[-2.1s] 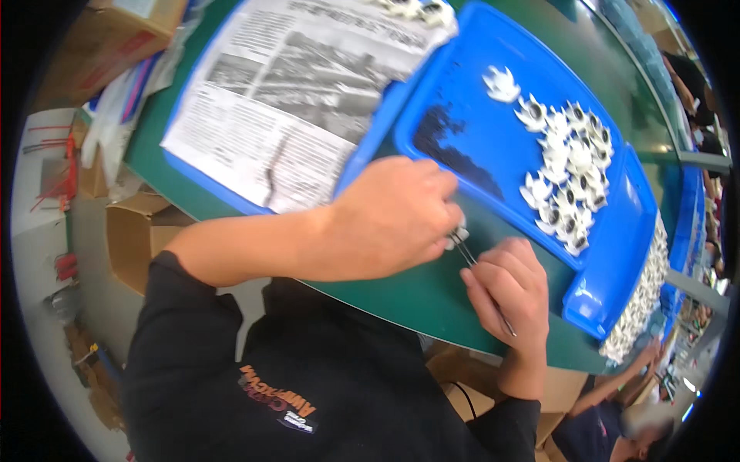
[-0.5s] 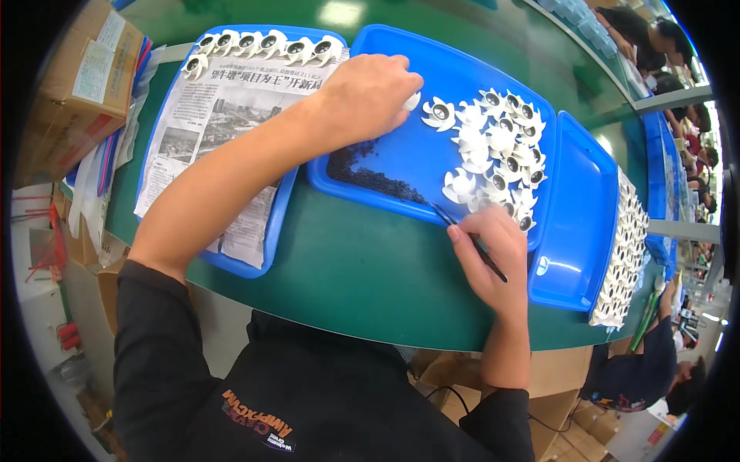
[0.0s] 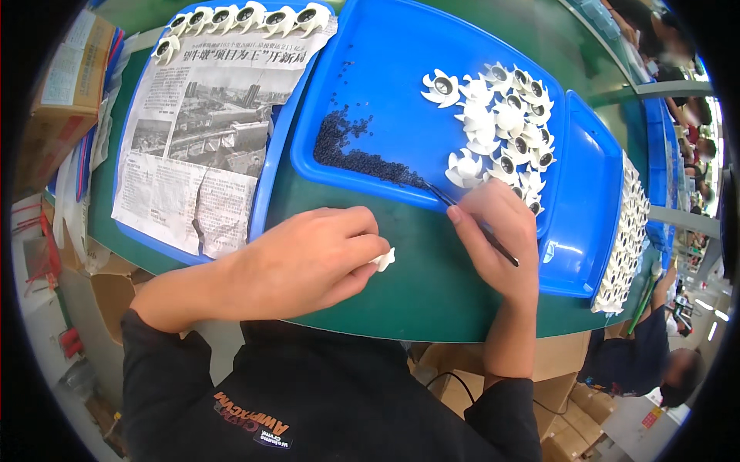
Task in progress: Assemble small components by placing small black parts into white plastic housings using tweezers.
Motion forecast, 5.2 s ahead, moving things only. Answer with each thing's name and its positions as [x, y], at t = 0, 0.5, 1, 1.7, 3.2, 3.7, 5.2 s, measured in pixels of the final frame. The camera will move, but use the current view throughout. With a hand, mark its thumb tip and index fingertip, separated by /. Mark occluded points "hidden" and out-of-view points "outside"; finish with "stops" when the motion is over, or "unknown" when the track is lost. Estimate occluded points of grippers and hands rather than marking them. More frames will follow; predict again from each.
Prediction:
metal tweezers: [472, 224] [460, 263] [433, 272] [431, 274] [472, 223] [434, 272] [431, 273]
white plastic fan impeller: [382, 256] [375, 224] stops
left hand: [363, 265]/[383, 249] [360, 248]/[369, 211] [360, 249]/[364, 218] stops
right hand: [452, 213]/[463, 215] [440, 258]/[453, 258] [410, 270]/[421, 267] [409, 273]/[420, 267] [455, 214]/[463, 214] [412, 274]/[421, 269] [409, 278]/[420, 272]

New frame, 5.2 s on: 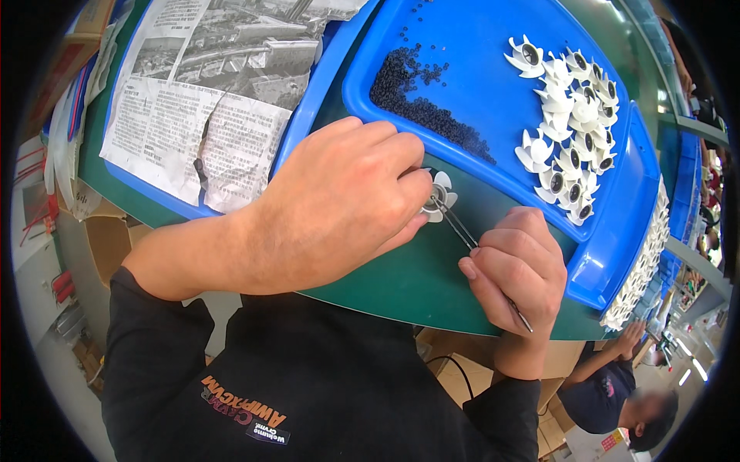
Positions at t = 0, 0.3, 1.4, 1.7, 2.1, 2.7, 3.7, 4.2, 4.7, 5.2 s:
metal tweezers: [483, 263] [479, 263] [498, 273] [515, 264] [540, 239] [541, 214] [485, 269] [477, 263] stops
white plastic fan impeller: [436, 196] [436, 196] [435, 216] outside outside outside stops
white plastic fan impeller: [526, 55] [526, 55] [526, 55] [526, 55] [526, 55] [528, 47] [426, 203] stops
left hand: [399, 219]/[412, 188] [399, 218]/[412, 187] [406, 236]/[405, 216] outside outside [512, 49]/[517, 27] [395, 225]/[414, 189] [402, 222]/[420, 184] stops
right hand: [455, 263]/[474, 261] [452, 260]/[471, 259] [473, 268]/[492, 268] [495, 260]/[510, 262] [522, 220]/[536, 230] [518, 196]/[530, 201] [459, 267]/[478, 265] [446, 256]/[465, 257] stops

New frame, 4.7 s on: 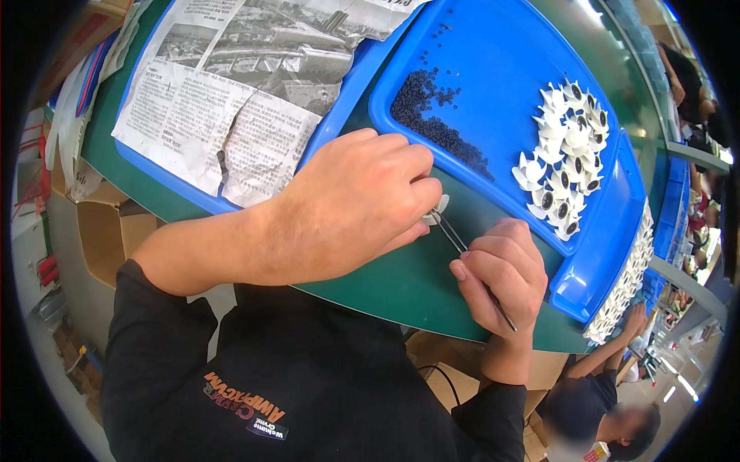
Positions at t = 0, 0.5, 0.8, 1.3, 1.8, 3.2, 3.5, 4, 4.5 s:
metal tweezers: [474, 269] [473, 270] [467, 268] [466, 268] [527, 283] [547, 257] [528, 231] [519, 220] [525, 241]
white plastic fan impeller: [434, 209] [433, 209] [434, 210] [432, 210] [414, 117] outside stops
white plastic fan impeller: [528, 171] [528, 171] [528, 171] [528, 171] [528, 171] [538, 178] [518, 154] [435, 194] [427, 200]
left hand: [407, 227]/[425, 195] [406, 227]/[424, 194] [407, 226]/[424, 195] [405, 227]/[423, 196] [382, 141]/[384, 103] [509, 172]/[524, 169] [471, 155]/[509, 139] [411, 206]/[416, 185] [403, 218]/[411, 179]
right hand: [445, 263]/[463, 263] [444, 264]/[461, 262] [439, 262]/[456, 257] [438, 261]/[456, 258] [510, 286]/[523, 282] [531, 234]/[542, 242] [511, 214]/[524, 220] [501, 203]/[512, 209] [506, 228]/[520, 233]

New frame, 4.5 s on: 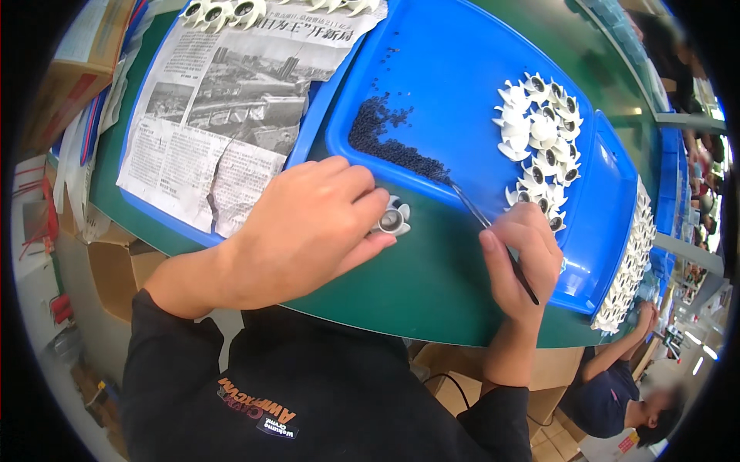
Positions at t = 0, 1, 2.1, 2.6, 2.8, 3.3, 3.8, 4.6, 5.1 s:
metal tweezers: [496, 243] [446, 277] [446, 277] [446, 275] [445, 276] [444, 277] [445, 279] [506, 277] [494, 271]
white plastic fan impeller: [392, 217] [395, 227] [395, 226] [395, 224] [395, 226] [394, 224] [394, 226] [322, 98] [275, 13]
left hand: [375, 236]/[377, 199] [372, 244]/[385, 216] [375, 243]/[384, 217] [376, 241]/[384, 217] [376, 241]/[384, 217] [374, 242]/[383, 215] [376, 243]/[386, 219] [327, 124]/[326, 90] [275, 25]/[269, 2]
right hand: [477, 233]/[489, 236] [421, 276]/[435, 272] [421, 279]/[433, 275] [420, 278]/[433, 274] [419, 279]/[433, 274] [417, 279]/[431, 274] [423, 279]/[432, 273] [492, 276]/[503, 274] [476, 262]/[489, 265]

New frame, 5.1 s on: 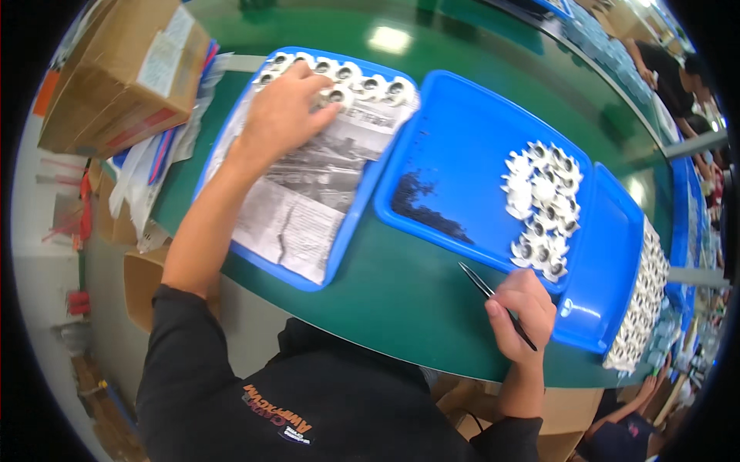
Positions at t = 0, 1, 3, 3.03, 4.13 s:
metal tweezers: [498, 306] [510, 275] [465, 312] [465, 312] [475, 317]
white plastic fan impeller: hidden [479, 234] [429, 269] [429, 269] [424, 275]
left hand: [333, 105]/[327, 83] [462, 245]/[464, 222] [415, 291]/[422, 263] [415, 291]/[422, 263] [409, 298]/[417, 269]
right hand: [484, 299]/[494, 300] [493, 264]/[500, 265] [444, 314]/[454, 306] [444, 314]/[454, 306] [458, 323]/[472, 317]

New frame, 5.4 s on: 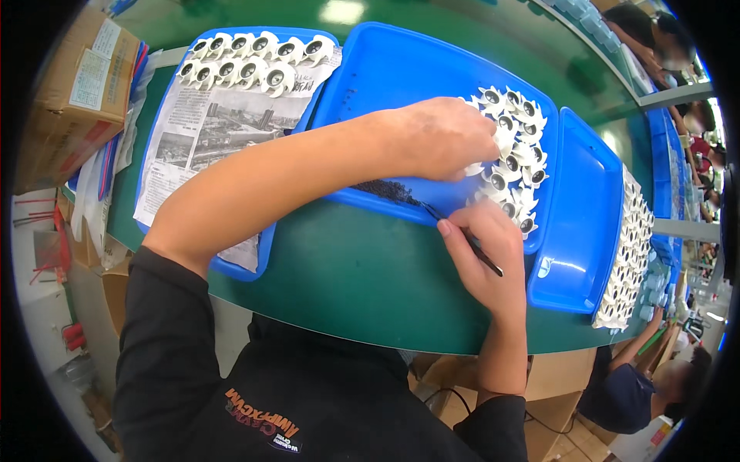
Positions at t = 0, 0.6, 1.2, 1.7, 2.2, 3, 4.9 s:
metal tweezers: [464, 239] [463, 239] [433, 280] [411, 283] [409, 283] [405, 285] hidden
white plastic fan impeller: [473, 165] [349, 278] [356, 240] [360, 240] [360, 239] [362, 239] [337, 75]
left hand: [455, 169]/[473, 155] [338, 289]/[346, 266] [344, 269]/[356, 235] [350, 266]/[353, 232] [352, 266]/[352, 231] [351, 264]/[351, 233] [478, 207]/[492, 187]
right hand: [443, 226]/[453, 229] [441, 226]/[448, 227] [413, 282]/[424, 277] [391, 282]/[397, 277] [389, 282]/[395, 277] [382, 280]/[388, 276] outside

